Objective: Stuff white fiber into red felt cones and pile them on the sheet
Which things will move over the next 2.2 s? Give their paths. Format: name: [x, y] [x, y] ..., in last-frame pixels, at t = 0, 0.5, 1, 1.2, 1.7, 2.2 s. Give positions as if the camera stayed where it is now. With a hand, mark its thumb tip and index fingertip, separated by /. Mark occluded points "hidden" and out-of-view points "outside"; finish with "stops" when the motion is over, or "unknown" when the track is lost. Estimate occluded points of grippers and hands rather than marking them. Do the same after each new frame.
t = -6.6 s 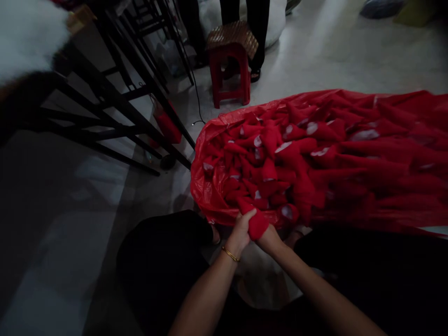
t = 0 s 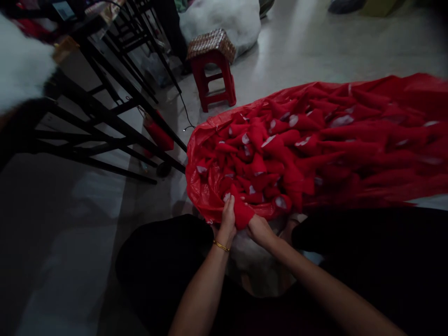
left hand: [235, 195]/[239, 196] [232, 194]/[234, 192] [246, 201]/[240, 195] [242, 199]/[241, 197] [247, 203]/[240, 194] [234, 194]/[236, 192]

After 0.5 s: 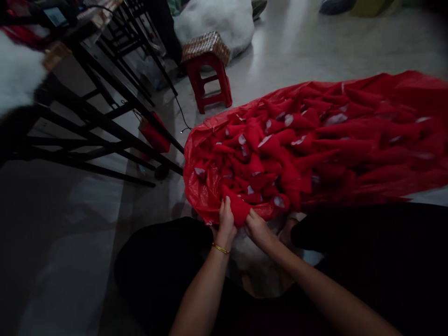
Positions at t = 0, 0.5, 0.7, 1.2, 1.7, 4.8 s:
red felt cone: [238, 208] [245, 213] [243, 212] [246, 211] [241, 211] [243, 213]
left hand: [229, 195]/[231, 193] [244, 202]/[238, 196] [239, 200]/[238, 198] [245, 204]/[238, 195] [232, 195]/[233, 193] [234, 196]/[237, 194]

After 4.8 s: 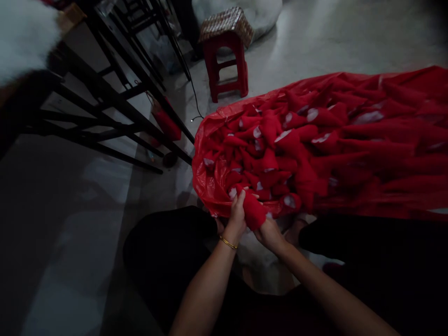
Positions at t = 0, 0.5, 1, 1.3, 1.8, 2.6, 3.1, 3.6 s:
red felt cone: [253, 209] [250, 209] [254, 209] [243, 202] [246, 204] [246, 204] [237, 198] [248, 198]
left hand: [246, 191]/[248, 189] [247, 194]/[247, 193] [249, 195]/[247, 191] [234, 189]/[239, 190] [240, 190]/[241, 190] [240, 193]/[243, 194] [228, 186]/[235, 186] [243, 192]/[244, 191]

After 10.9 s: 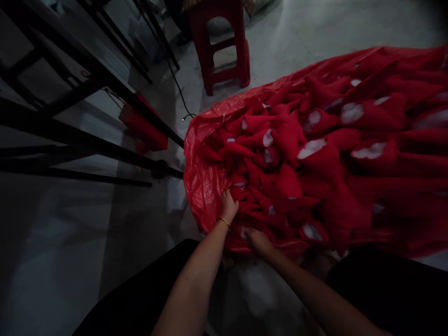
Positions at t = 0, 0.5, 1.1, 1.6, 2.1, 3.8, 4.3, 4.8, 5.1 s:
red felt cone: hidden [234, 195] [294, 291] [303, 311] [306, 326] [289, 283] hidden hidden hidden
red felt cone: hidden hidden hidden hidden hidden hidden [293, 188] [279, 198] [277, 213]
red felt cone: [322, 159] [322, 159] [322, 159] [322, 159] [322, 159] [322, 159] [322, 159] [322, 159] [297, 168]
right hand: [249, 238]/[245, 237] [261, 218]/[258, 205] [327, 261]/[308, 250] [320, 334]/outside [322, 319]/[308, 302] [302, 302]/[292, 269] unknown

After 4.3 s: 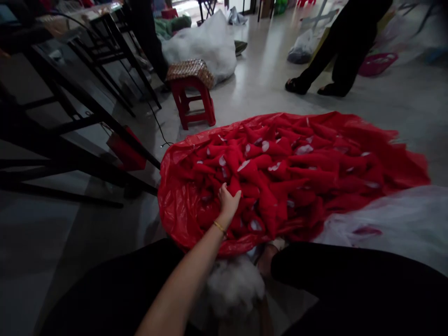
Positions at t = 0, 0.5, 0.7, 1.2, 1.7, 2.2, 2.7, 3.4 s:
red felt cone: [233, 189] [228, 198] [226, 208] [256, 204] [270, 219] [234, 220] [220, 229] [231, 241]
red felt cone: [252, 172] [252, 172] [240, 179] [272, 180] hidden hidden hidden hidden
left hand: [242, 191]/[229, 184] [228, 188]/[229, 190] [223, 196]/[224, 198] [250, 191]/[254, 189] [269, 208]/[271, 206] [242, 224]/[242, 219] [231, 236]/[228, 231] [227, 228]/[229, 227]

